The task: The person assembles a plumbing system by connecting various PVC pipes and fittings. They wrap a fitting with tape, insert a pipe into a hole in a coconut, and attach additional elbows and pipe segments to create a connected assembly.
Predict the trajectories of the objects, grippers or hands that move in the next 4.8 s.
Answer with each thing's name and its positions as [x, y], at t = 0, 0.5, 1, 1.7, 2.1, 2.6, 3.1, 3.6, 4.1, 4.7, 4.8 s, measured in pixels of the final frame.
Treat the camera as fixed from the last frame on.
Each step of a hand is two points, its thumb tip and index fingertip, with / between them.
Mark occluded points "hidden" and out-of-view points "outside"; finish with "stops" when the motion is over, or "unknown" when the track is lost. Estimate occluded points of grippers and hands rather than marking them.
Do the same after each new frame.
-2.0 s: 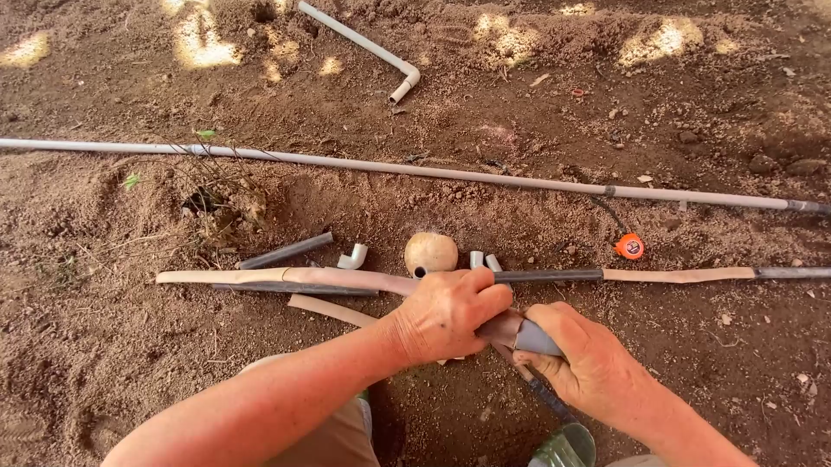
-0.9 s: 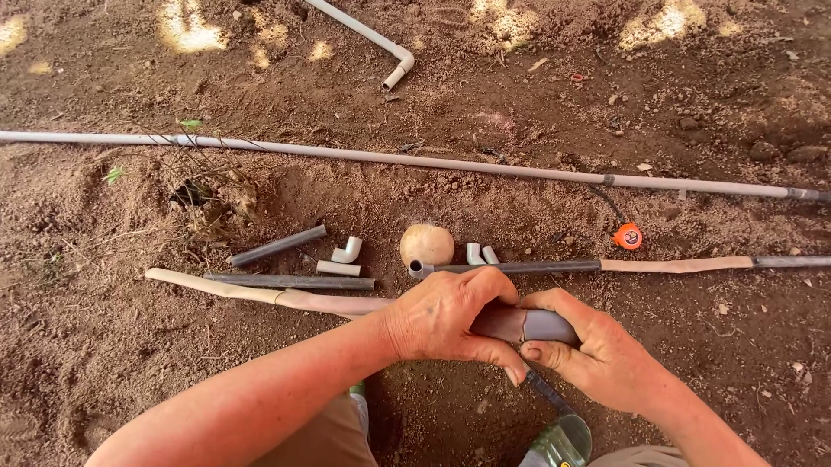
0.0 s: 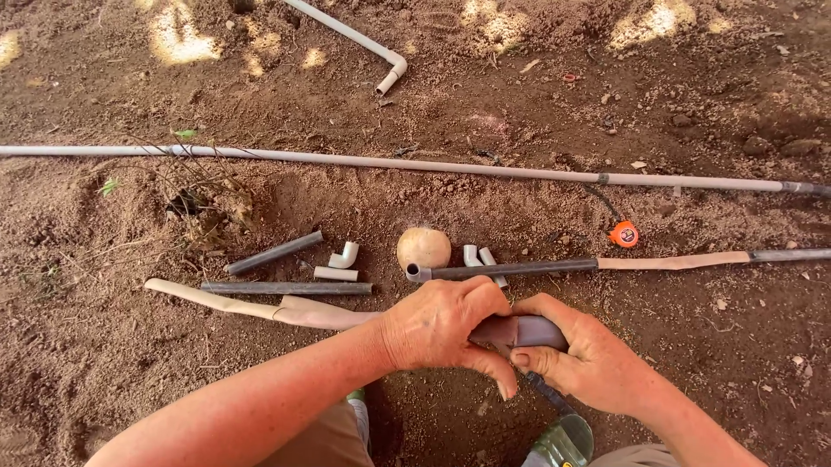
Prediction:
long tan hose with grey elbow: [348, 319] [332, 329] [334, 327] [335, 330] [336, 324] [330, 326] [332, 313] [330, 334] [338, 308] [336, 322] [338, 321]
left hand: [504, 397]/[495, 314] [505, 378]/[494, 314] [504, 378]/[493, 307] [506, 370]/[489, 307] [513, 371]/[495, 309] [488, 332]/[487, 322] [496, 305]/[486, 304] [485, 366]/[479, 335] [476, 312]/[480, 284] [498, 310]/[484, 301] [502, 309]/[487, 302]
right hand: [512, 355]/[502, 327] [513, 349]/[500, 333] [528, 335]/[500, 318] [524, 333]/[508, 316] [523, 341]/[517, 308] [502, 356]/[514, 320] [495, 338]/[506, 319] [499, 374]/[488, 350] [516, 326]/[521, 308] [521, 337]/[521, 316] [524, 341]/[527, 317]

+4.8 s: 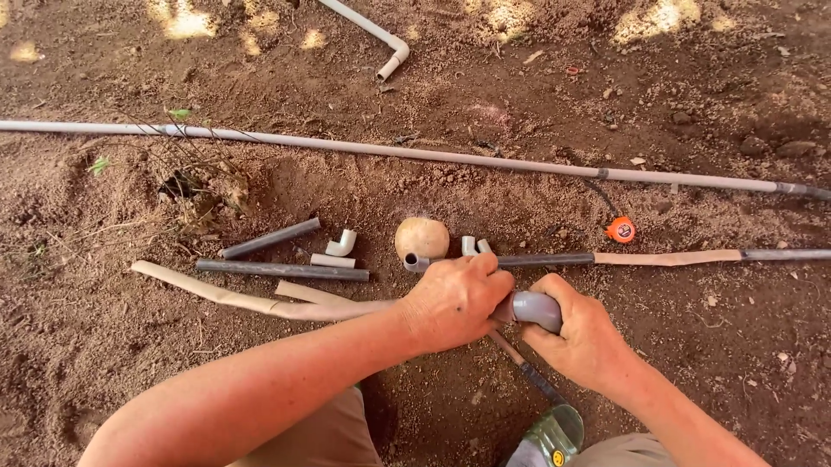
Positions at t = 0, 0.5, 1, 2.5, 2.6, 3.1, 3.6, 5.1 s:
long tan hose with grey elbow: [340, 311] [313, 327] [335, 308] [336, 315] [331, 325] [306, 336] [320, 335] [511, 250]
left hand: [507, 302]/[492, 295] [489, 352]/[486, 345] [483, 319]/[485, 299] [486, 309]/[490, 290] [484, 308]/[482, 289] [486, 361]/[480, 351] [470, 331]/[472, 330] [457, 300]/[458, 263]
right hand: [528, 334]/[530, 311] [512, 342]/[515, 325] [517, 317]/[525, 312] [504, 313]/[508, 317] [505, 316]/[508, 321] [504, 351]/[510, 346] [487, 355]/[484, 342] [641, 224]/[608, 218]

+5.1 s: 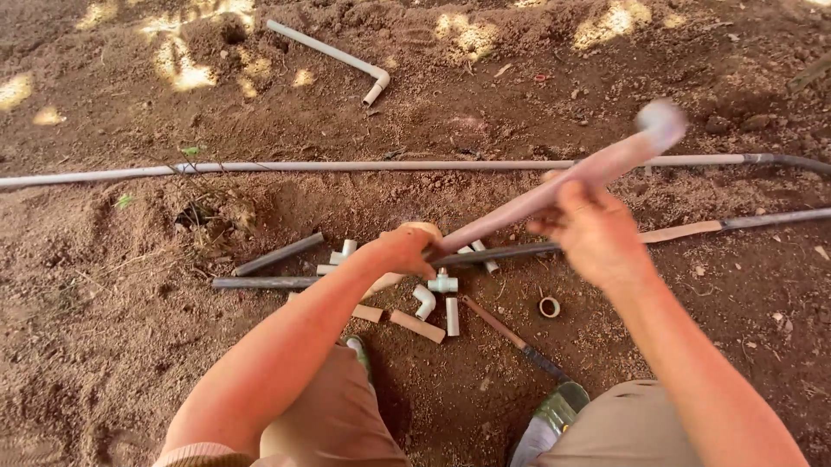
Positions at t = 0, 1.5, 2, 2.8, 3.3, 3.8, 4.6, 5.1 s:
long tan hose with grey elbow: [478, 230] [248, 267] [272, 302] [289, 266] [255, 280] [245, 282] [256, 273] [256, 276]
left hand: [441, 285]/[441, 255] [145, 223]/[151, 223] [228, 289]/[244, 289] [327, 275]/[326, 275] [299, 282]/[298, 283] [282, 284]/[280, 288] [310, 277]/[304, 283] [396, 285]/[402, 265]
right hand: [567, 185]/[544, 185] [500, 329]/[495, 303] [467, 324]/[464, 304] [444, 282]/[443, 262] [453, 269]/[454, 254] [438, 265]/[442, 249] [454, 245]/[465, 226] [441, 240]/[445, 243]

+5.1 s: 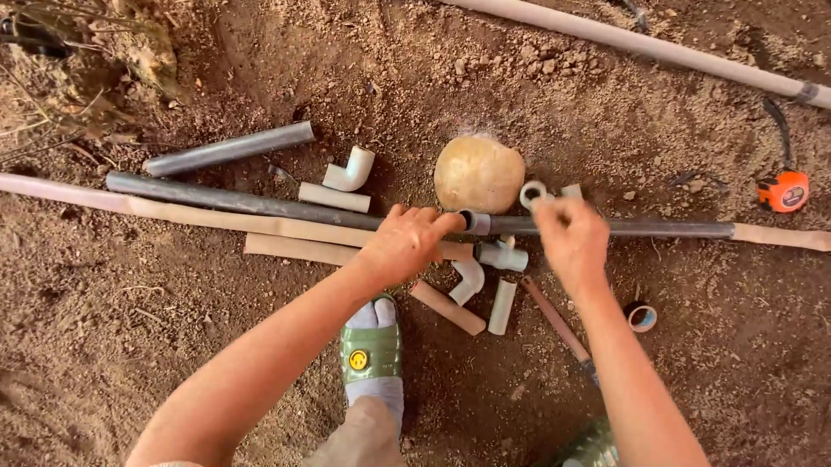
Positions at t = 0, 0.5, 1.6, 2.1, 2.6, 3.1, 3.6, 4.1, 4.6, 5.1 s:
long tan hose with grey elbow: [182, 214] [177, 216] [162, 219] [162, 220] [161, 220] [178, 216] [164, 222] [159, 221] [158, 217] [166, 216]
dark pipe with grey elbow and tan hose section: [727, 231] [727, 231] [708, 239] [704, 239] [701, 241] [701, 239] [701, 239] [707, 238] stops
short light grey PVC pipe: [501, 307] [503, 312] [483, 255] [492, 250] [501, 245] [511, 240] [519, 242] [493, 234] [455, 218] [462, 215]
left hand: [435, 261]/[452, 228] [420, 266]/[419, 254] [472, 242]/[483, 207] [473, 246]/[473, 212] [469, 242]/[464, 212] [335, 200]/[321, 192] [434, 249]/[437, 220] [464, 240]/[465, 203] [463, 237]/[461, 203] [453, 242]/[448, 212]
right hand: [536, 207]/[538, 209] [487, 307]/[520, 274] [488, 240]/[496, 214] [493, 239]/[495, 214] [493, 238]/[497, 214] [492, 237]/[506, 216] [493, 232]/[518, 209] [515, 207]/[535, 191] [464, 205]/[479, 187] [469, 205]/[489, 182]

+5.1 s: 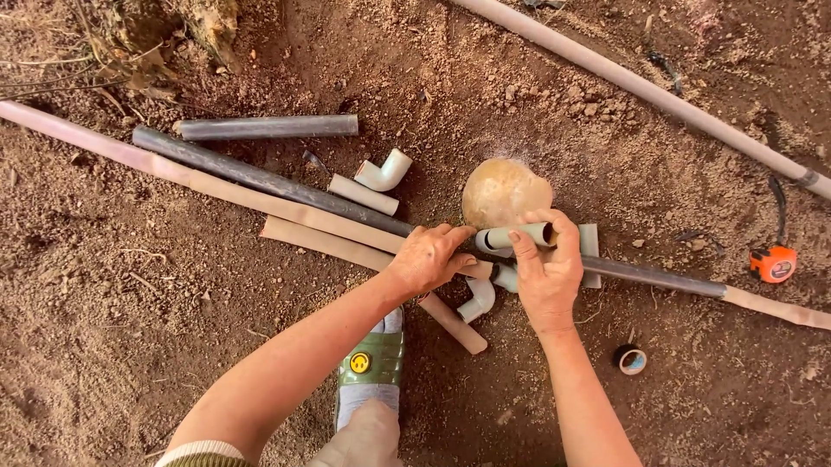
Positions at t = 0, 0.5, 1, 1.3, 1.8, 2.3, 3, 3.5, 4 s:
long tan hose with grey elbow: [205, 183] [212, 187] [215, 186] [181, 180] [147, 152] [163, 161] [171, 168] [154, 172] [154, 172]
short light grey PVC pipe: [519, 236] [564, 254] [555, 305] [541, 293] [520, 323] stops
short grey-green PVC pipe: [590, 256] [590, 256] [590, 256] [590, 256] [590, 256] [590, 256] [589, 253] [586, 260] [599, 282]
left hand: [474, 259]/[473, 229] [467, 264]/[466, 233] [435, 274]/[452, 249] [406, 259]/[419, 241] [346, 220]/[354, 192] [357, 228]/[374, 201] [378, 250]/[387, 219] [490, 267]/[492, 225] [510, 230]/[511, 190]
right hand: [514, 227]/[537, 209] [552, 253]/[604, 228] [548, 291]/[574, 282] [529, 276]/[561, 266] [406, 284]/[406, 268] [453, 289]/[456, 270] [575, 278]/[599, 279] [567, 280]/[582, 281] [599, 291]/[615, 292]

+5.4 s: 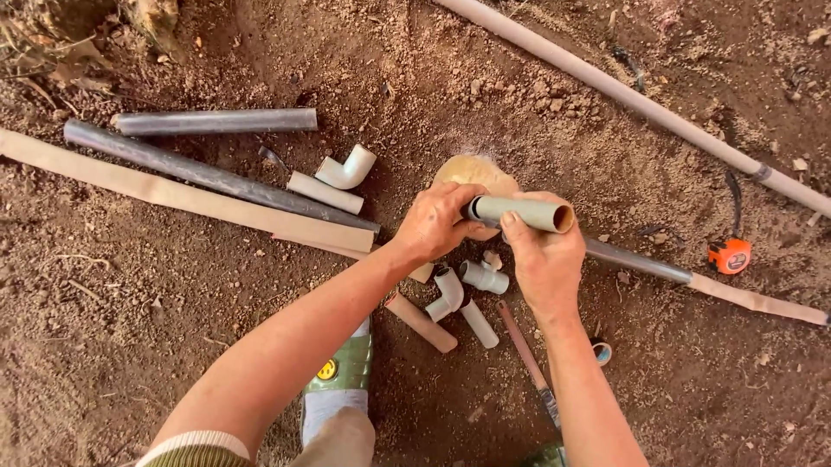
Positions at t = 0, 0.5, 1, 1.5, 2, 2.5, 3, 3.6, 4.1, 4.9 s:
long tan hose with grey elbow: [84, 171] [84, 171] [84, 171] [84, 171] [84, 171] [84, 171] [84, 171] [83, 171] [69, 185] [75, 183]
short grey-green PVC pipe: [523, 213] [508, 206] stops
medium-length tan hose piece: [352, 253] [352, 253] [352, 253] [352, 253] [398, 262] [386, 257] [402, 256] [412, 265] [437, 287] [451, 230]
left hand: [481, 229]/[483, 195] [479, 230]/[482, 194] [484, 233]/[483, 196] [448, 237]/[453, 202] [404, 253]/[402, 234] [389, 251]/[384, 235] [398, 295]/[395, 282] [347, 263]/[354, 235] [408, 291]/[389, 301] [469, 292]/[475, 261]
right hand: [508, 216]/[523, 199] [485, 218]/[508, 193] [482, 224]/[499, 197] [494, 237]/[518, 217] [497, 250]/[510, 234] [411, 281]/[419, 249] [441, 286]/[448, 257] [441, 295]/[447, 262] [478, 329]/[483, 306] [446, 308]/[451, 287]

